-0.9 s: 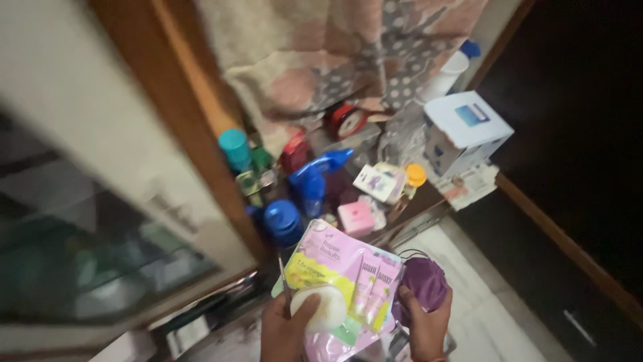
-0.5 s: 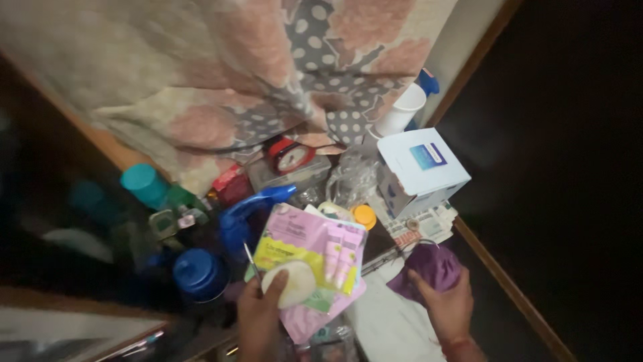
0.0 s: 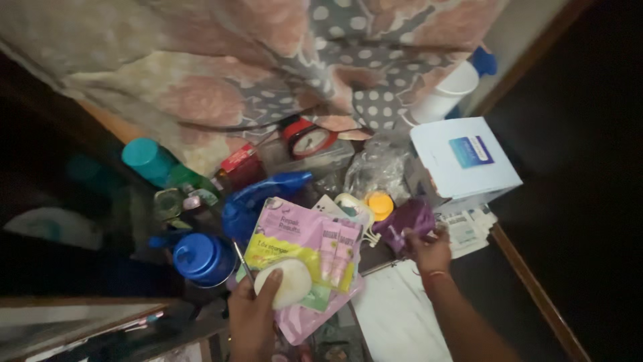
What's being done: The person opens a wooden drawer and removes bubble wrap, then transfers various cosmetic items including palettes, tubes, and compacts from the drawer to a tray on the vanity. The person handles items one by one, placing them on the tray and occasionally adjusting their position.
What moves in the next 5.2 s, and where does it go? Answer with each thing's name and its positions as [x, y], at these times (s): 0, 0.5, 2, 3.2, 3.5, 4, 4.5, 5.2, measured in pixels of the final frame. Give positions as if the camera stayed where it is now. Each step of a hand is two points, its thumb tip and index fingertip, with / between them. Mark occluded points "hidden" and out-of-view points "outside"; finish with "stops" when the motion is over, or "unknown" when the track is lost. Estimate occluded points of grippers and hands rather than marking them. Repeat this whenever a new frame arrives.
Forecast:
stack of pink and yellow sachets: [304, 259] [310, 252] [331, 208] [331, 208] [331, 208] [331, 208] [331, 208] hidden
white oval puff: [283, 282] [288, 275] [290, 257] hidden hidden hidden hidden hidden
thin makeup brush: [243, 263] [248, 249] [265, 238] [283, 250] [302, 251] [331, 331] hidden hidden
left hand: [277, 276]/[280, 269] [283, 266]/[285, 261] [281, 247]/[285, 251] [279, 273]/[285, 279] [286, 287]/[285, 304] outside outside outside
right hand: [405, 232]/[429, 224] [378, 228]/[361, 227] [288, 259]/[287, 247] [287, 251]/[286, 263] [311, 240]/[310, 248] [332, 339]/[337, 338] [293, 357]/[300, 352] outside

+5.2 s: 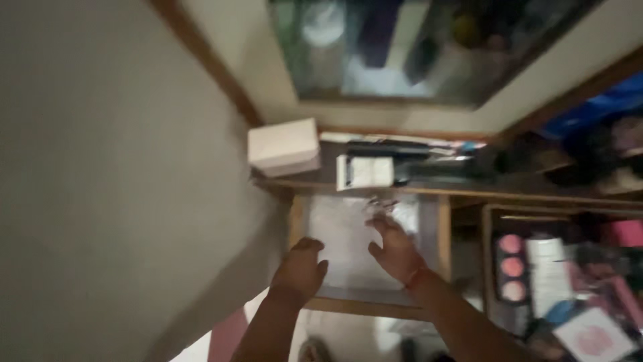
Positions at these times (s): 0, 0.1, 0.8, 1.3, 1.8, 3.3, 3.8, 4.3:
small pale green cosmetic boxes: hidden hidden [299, 213] [300, 256] [293, 266] [293, 266] [303, 269] [311, 272]
blue and white packet: hidden hidden hidden hidden hidden [335, 226] [332, 276] [352, 275]
left hand: [323, 263]/[321, 247] [318, 260]/[320, 243] [310, 257]/[312, 238] [317, 263]/[313, 233] [313, 262]/[311, 234] [320, 256]/[310, 232] [323, 250]/[312, 232] [324, 253]/[312, 231]
right hand: [371, 245]/[368, 222] [364, 232]/[359, 206] [342, 212]/[352, 208] [345, 256]/[342, 229] [327, 192]/[334, 177] [336, 238]/[334, 226] [339, 272]/[326, 259] [362, 277]/[351, 265]

